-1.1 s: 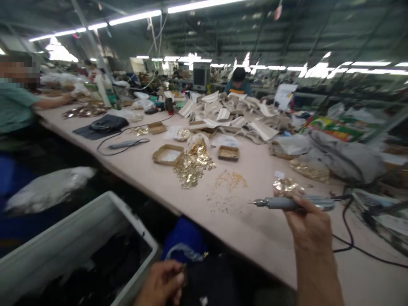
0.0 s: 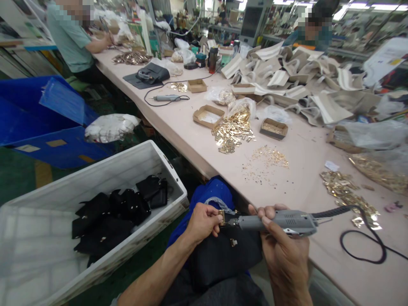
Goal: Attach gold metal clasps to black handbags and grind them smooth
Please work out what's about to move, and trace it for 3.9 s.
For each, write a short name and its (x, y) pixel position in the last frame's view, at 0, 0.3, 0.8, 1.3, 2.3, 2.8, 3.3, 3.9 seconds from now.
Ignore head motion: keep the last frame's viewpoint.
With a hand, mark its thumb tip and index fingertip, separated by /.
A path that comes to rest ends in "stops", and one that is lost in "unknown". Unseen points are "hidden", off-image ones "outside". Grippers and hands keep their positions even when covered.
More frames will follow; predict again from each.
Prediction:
left hand: (223, 218)/(222, 223) (224, 219)/(222, 222) (224, 223)/(224, 221) (225, 225)/(225, 220) stops
right hand: (266, 217)/(279, 208) (265, 219)/(280, 209) (266, 219)/(279, 210) (268, 220)/(281, 211) (269, 219)/(281, 211) (269, 220)/(281, 212) (268, 220)/(280, 211) (257, 221)/(270, 214)

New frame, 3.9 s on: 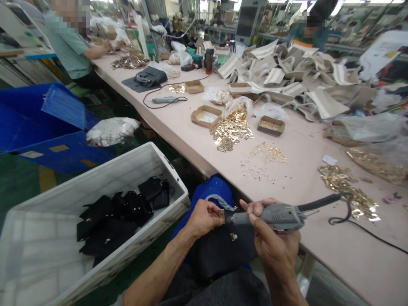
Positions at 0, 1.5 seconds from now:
gray corded electric screwdriver: (266, 218) outside
black handbag: (224, 247) (228, 258)
right hand: (253, 213)/(265, 206) outside

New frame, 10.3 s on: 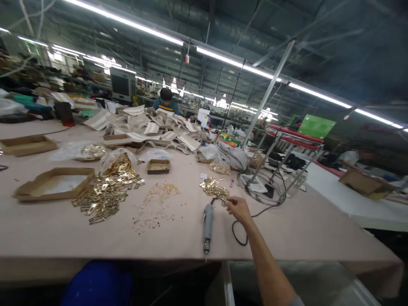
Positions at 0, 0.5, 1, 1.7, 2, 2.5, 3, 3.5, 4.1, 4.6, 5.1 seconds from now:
gold clasp plate: hidden (225, 201) (204, 226) outside outside outside outside outside outside outside hidden
right hand: (223, 203)/(223, 203) (223, 194)/(227, 197) (199, 218)/(201, 211) outside outside outside outside outside outside outside outside

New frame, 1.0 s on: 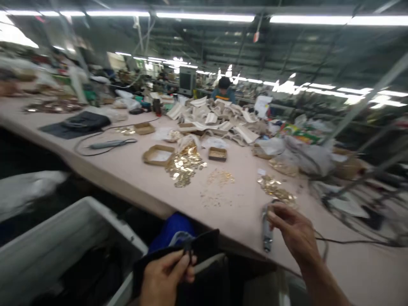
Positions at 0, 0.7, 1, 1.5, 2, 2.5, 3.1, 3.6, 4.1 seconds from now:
black handbag: (182, 270) outside outside outside outside outside outside outside outside
gold clasp plate: (270, 223) (176, 263) (175, 268) (173, 270) (174, 277) (180, 277) (182, 281) (178, 270) hidden
left hand: (191, 253)/(192, 259) (177, 267)/(180, 280) (176, 271)/(179, 284) (175, 275)/(176, 276) (177, 269)/(173, 280) (181, 264)/(177, 281) (185, 267)/(178, 284) (179, 265)/(175, 278) (175, 256)/(180, 252)
right hand: (265, 213)/(265, 206) (175, 255)/(175, 257) (171, 258)/(172, 259) (175, 280)/(173, 278) (175, 282)/(176, 293) (180, 284)/(182, 294) (183, 286)/(188, 296) (188, 284)/(170, 291) (176, 256)/(173, 258)

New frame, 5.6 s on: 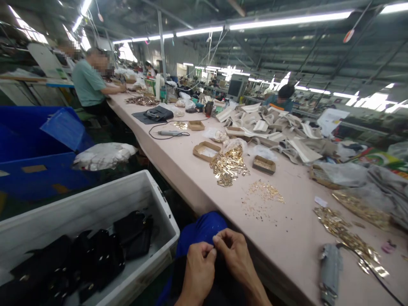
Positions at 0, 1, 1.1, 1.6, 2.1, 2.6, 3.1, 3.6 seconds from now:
black handbag: (218, 285) (217, 260) (215, 266) outside outside outside outside outside
gold clasp frame: hidden (219, 179) (219, 182) (212, 241) (213, 246) (215, 247) (216, 248) (220, 246)
left hand: (214, 247)/(219, 254) (205, 239)/(211, 247) (205, 239)/(211, 247) (210, 244)/(216, 242) (210, 250)/(219, 249) (212, 253)/(221, 247) (218, 255)/(220, 250) (218, 255)/(220, 250)
right hand: (215, 233)/(217, 243) (221, 180)/(221, 183) (222, 180)/(220, 181) (213, 237)/(214, 232) (215, 237)/(215, 237) (217, 238)/(215, 234) (218, 242)/(214, 239) (224, 248)/(217, 240)

